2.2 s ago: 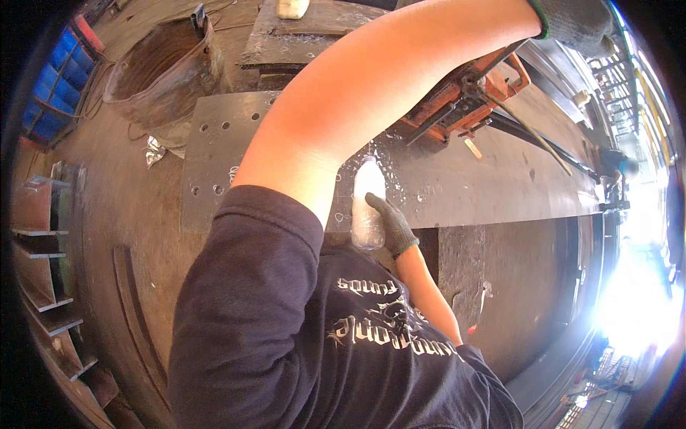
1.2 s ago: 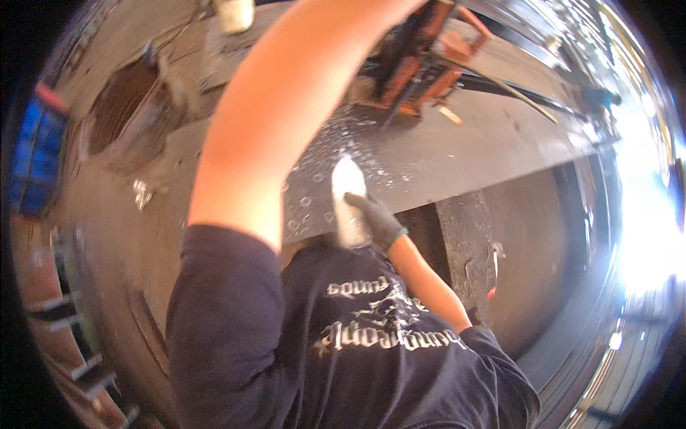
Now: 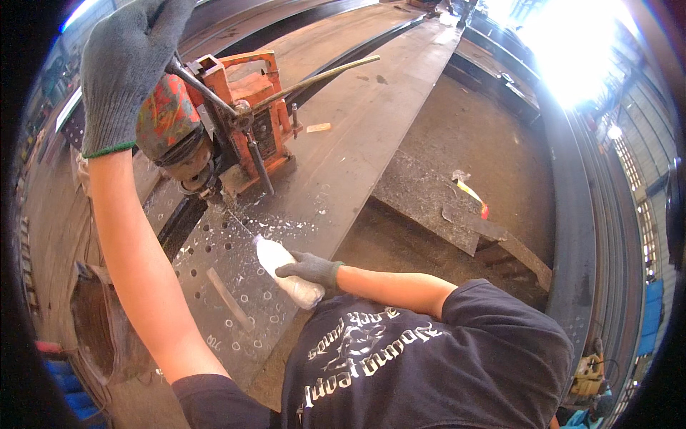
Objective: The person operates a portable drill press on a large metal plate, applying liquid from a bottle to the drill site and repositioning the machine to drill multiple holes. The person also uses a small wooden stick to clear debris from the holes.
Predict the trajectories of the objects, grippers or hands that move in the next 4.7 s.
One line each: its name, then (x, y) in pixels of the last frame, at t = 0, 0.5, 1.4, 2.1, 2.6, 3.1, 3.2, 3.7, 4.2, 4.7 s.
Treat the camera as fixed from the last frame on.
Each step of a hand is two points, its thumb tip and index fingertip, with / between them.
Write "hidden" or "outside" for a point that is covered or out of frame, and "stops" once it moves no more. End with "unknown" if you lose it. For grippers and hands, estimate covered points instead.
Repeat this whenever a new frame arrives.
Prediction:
plastic bottle of white liquid: (287, 271) (286, 271) (287, 272) (285, 270) (284, 271) (285, 271) (284, 272) (287, 273) (288, 269) (296, 260)
three-spoke drill press feed handle: (242, 115) (244, 113) (248, 109) (250, 110) (251, 110) (253, 111) (252, 112) (220, 135) (211, 152) (232, 148)
left hand: outside outside/(176, 6) (176, 5)/(174, 5) (174, 6)/(170, 10) (170, 11)/(167, 9) (164, 16)/(160, 13) (163, 17)/(159, 13) outside/(151, 45) (162, 8)/(141, 58) (120, 33)/(108, 89)
right hand: (279, 272)/(279, 261) (280, 272)/(279, 260) (279, 271)/(278, 259) (278, 273)/(280, 260) (277, 272)/(278, 259) (278, 273)/(280, 260) (277, 273)/(279, 261) (280, 272)/(280, 263) (281, 271)/(280, 263) (290, 261)/(286, 257)

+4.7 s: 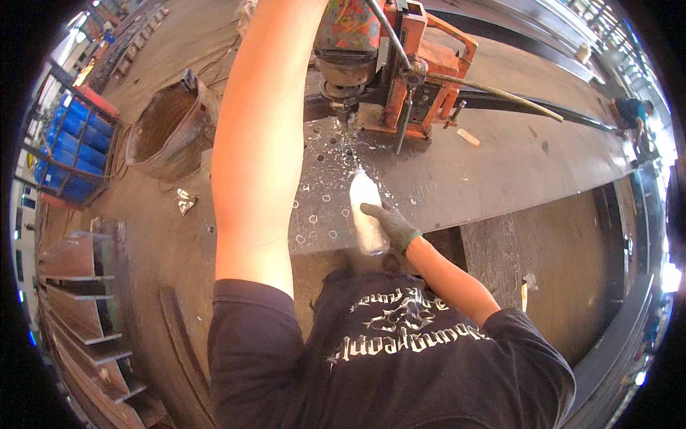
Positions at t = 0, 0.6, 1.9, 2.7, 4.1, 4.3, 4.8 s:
three-spoke drill press feed handle: (415, 72) (374, 74) (385, 67) (383, 72) (387, 65) stops
right hand: (364, 206)/(362, 203) (363, 194)/(366, 187) (358, 198)/(360, 198) (362, 192)/(357, 195) (356, 201)/(358, 202) (356, 200)/(357, 201) (354, 199)/(357, 195)

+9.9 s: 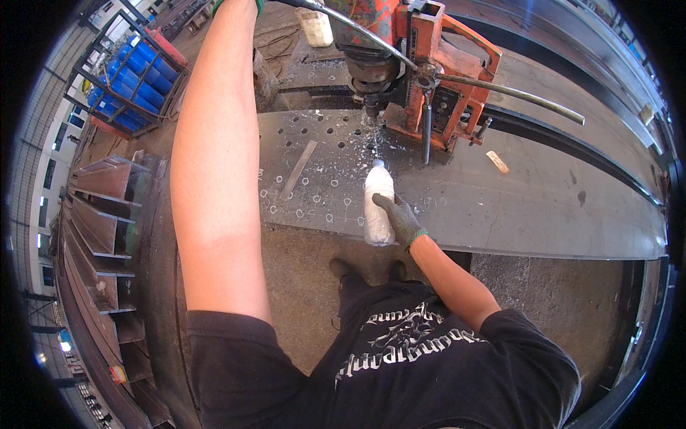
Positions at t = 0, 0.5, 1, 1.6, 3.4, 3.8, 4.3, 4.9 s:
right hand: (375, 197)/(376, 194) (375, 196)/(379, 189) (376, 196)/(377, 194) (376, 196)/(377, 194) (376, 197)/(379, 191) (376, 196)/(378, 193) (373, 196)/(382, 186) (365, 217)/(381, 176)

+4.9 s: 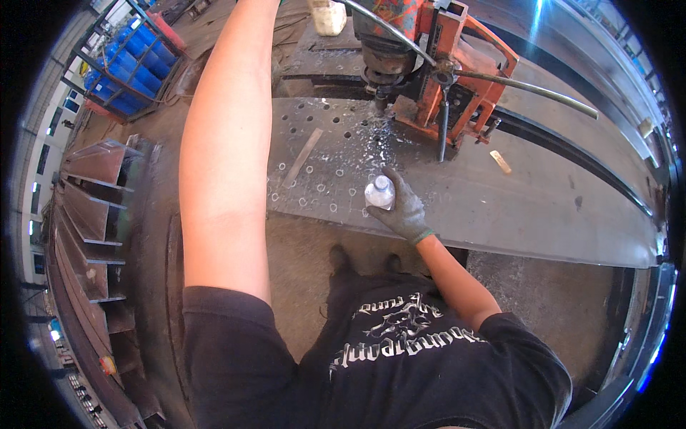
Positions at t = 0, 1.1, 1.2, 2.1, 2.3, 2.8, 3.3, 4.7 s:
three-spoke drill press feed handle: (446, 72) (433, 75) stops
left hand: outside (314, 76)/(308, 62) (348, 150)/(338, 122) (401, 195)/(400, 194) (402, 192)/(400, 188) (403, 191)/(404, 192) (402, 191)/(402, 194) (399, 193)/(397, 185)
right hand: (371, 209)/(390, 168) (247, 0)/outside (248, 0)/outside outside outside (249, 0)/outside stops

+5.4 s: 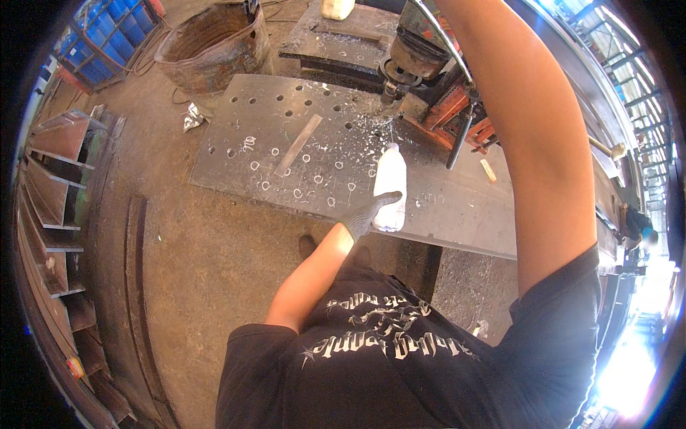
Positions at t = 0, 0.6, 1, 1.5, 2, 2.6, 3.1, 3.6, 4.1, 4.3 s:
three-spoke drill press feed handle: (475, 94) (474, 93) (473, 93) (472, 93) (472, 94) (485, 88) (491, 91) (478, 88) (483, 95) (483, 94)

